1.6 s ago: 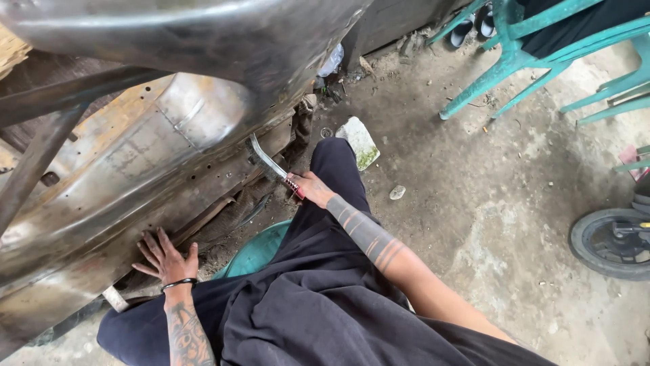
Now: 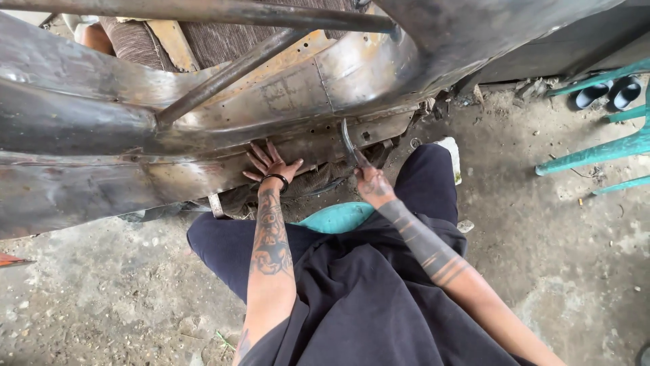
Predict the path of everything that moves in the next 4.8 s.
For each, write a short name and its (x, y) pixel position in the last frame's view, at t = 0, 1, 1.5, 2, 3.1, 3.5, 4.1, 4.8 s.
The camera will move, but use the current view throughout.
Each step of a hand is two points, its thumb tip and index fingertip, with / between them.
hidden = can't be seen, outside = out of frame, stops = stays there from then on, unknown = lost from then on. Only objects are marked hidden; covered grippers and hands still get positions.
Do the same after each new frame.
curved metal hand tool with red handle: (353, 151) (385, 133) (372, 137) (389, 133) (432, 123) (339, 134) (427, 131) (415, 123)
right hand: (354, 176)/(359, 166) (393, 142)/(400, 141) (377, 150)/(380, 147) (391, 139)/(408, 148) (429, 133)/(433, 133) (348, 138)/(355, 129) (427, 136)/(433, 142) (420, 130)/(431, 131)

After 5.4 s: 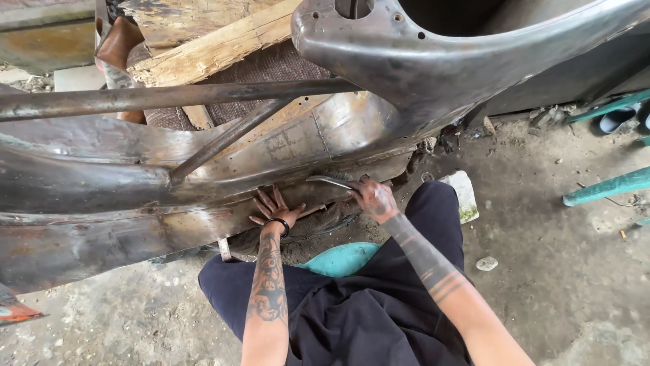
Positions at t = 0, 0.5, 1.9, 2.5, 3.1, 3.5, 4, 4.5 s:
curved metal hand tool with red handle: (343, 184) (499, 170) (365, 190) (398, 182) (388, 189) (371, 209) (357, 231) (452, 210)
left hand: (303, 201)/(272, 185) (304, 199)/(272, 184) (304, 203)/(271, 186) (300, 209)/(278, 192) (300, 209)/(285, 196) stops
right hand: (350, 191)/(351, 183) (501, 178)/(503, 180) (365, 185)/(366, 187) (389, 195)/(390, 191) (399, 200)/(401, 203) (385, 214)/(387, 219) (371, 234)/(376, 231) (480, 228)/(470, 210)

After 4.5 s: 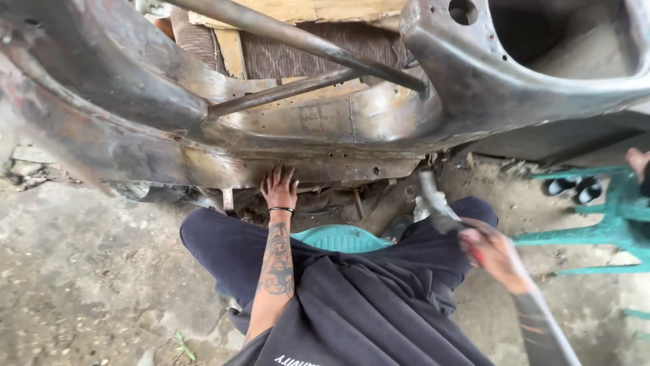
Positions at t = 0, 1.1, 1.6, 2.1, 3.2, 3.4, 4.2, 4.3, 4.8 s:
curved metal hand tool with red handle: (448, 217) outside (630, 218) (539, 147) (583, 199) (538, 172) (492, 163) (462, 164) (279, 153)
left hand: (297, 181)/(293, 168) (298, 191)/(295, 168) (298, 187)/(291, 164) (296, 186)/(290, 164) (291, 182)/(287, 162) (294, 178)/(285, 162) (308, 196)/(289, 163) (308, 198)/(290, 165) (251, 184)/(241, 183)
right hand: (469, 236)/(462, 221) outside unknown

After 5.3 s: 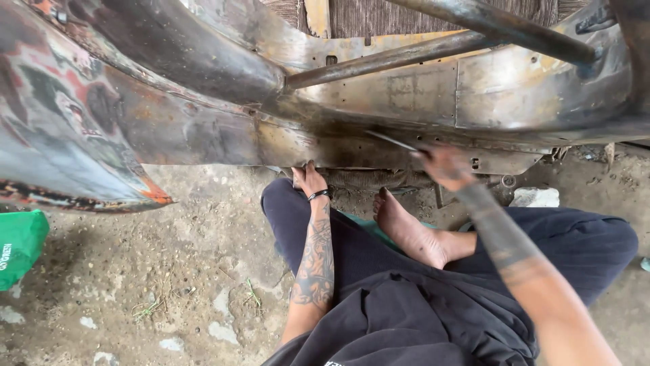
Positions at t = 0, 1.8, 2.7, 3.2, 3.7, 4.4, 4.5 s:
curved metal hand tool with red handle: (404, 145) (479, 149) (497, 144) (499, 172) (484, 175) (488, 182) (509, 176)
left hand: (304, 162)/(298, 158) (306, 164)/(310, 149) (313, 157)/(304, 162) (305, 152)/(300, 155) (305, 152)/(298, 151) stops
right hand: (412, 155)/(413, 151) (526, 184)/(524, 176) (490, 183)/(487, 180) (501, 188)/(500, 187) (493, 190)/(491, 189) (500, 195)/(502, 184) (506, 193)/(510, 184)

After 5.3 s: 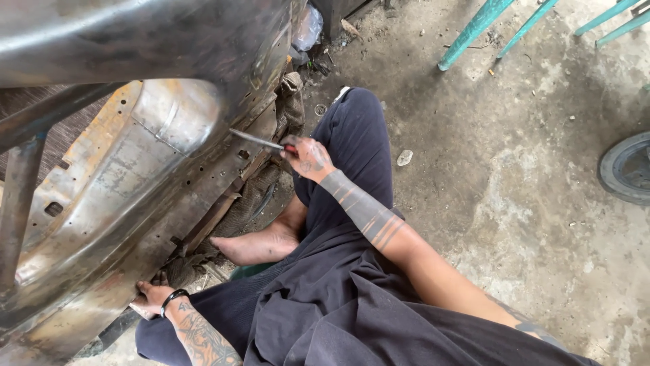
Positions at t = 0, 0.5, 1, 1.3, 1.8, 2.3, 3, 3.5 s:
curved metal hand tool with red handle: (269, 143) (261, 157) (266, 150) (263, 150) (260, 153) (262, 153) (265, 153) (272, 158)
left hand: (135, 284)/(127, 287) (136, 291)/(131, 289) (143, 292)/(143, 290) (149, 292)/(148, 286) (146, 290)/(148, 287) (147, 288)/(144, 286) (153, 277)/(152, 281) (154, 278)/(150, 278)
right hand: (282, 155)/(281, 149) (277, 163)/(273, 155) (278, 159)/(278, 151) (280, 159)/(276, 151) (278, 159)/(276, 151) (279, 159)/(275, 148) (280, 160)/(278, 151) (286, 162)/(295, 153)

